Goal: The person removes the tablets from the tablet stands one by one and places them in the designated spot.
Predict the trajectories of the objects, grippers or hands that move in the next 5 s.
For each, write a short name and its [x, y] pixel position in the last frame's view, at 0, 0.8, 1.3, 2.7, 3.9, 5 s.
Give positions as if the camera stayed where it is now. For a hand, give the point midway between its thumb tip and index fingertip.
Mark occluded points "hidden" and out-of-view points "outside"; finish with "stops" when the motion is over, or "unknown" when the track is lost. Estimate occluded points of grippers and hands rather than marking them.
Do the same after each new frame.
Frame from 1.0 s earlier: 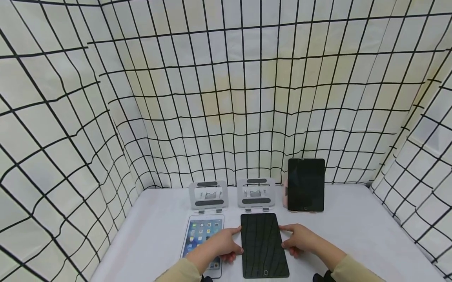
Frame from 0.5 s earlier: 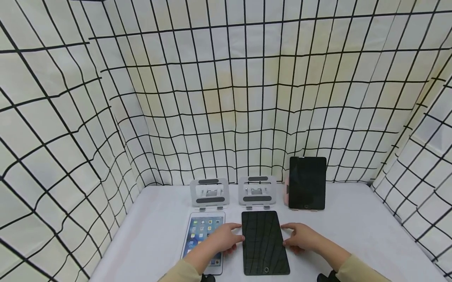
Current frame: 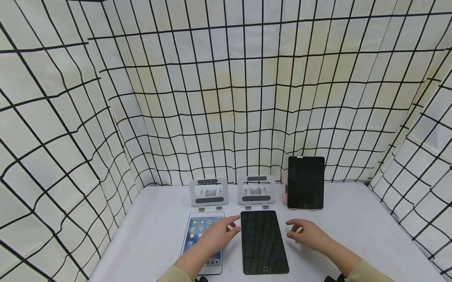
left hand: [232, 221] [234, 217] [237, 211] [253, 199] [275, 187] [279, 182]
right hand: [277, 229] [288, 220] [296, 216] [313, 203] [314, 188] [312, 183]

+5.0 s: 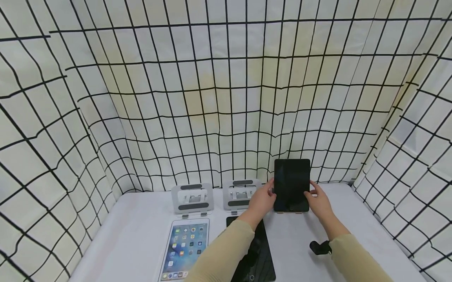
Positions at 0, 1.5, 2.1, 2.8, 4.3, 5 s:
black tablet: [292, 185] [293, 186] [293, 186] [291, 185] [296, 207] [300, 227]
left hand: [265, 185] [266, 182] [266, 181] [263, 181] [267, 200] [268, 222]
right hand: [298, 185] [302, 187] [303, 184] [301, 184] [305, 202] [308, 221]

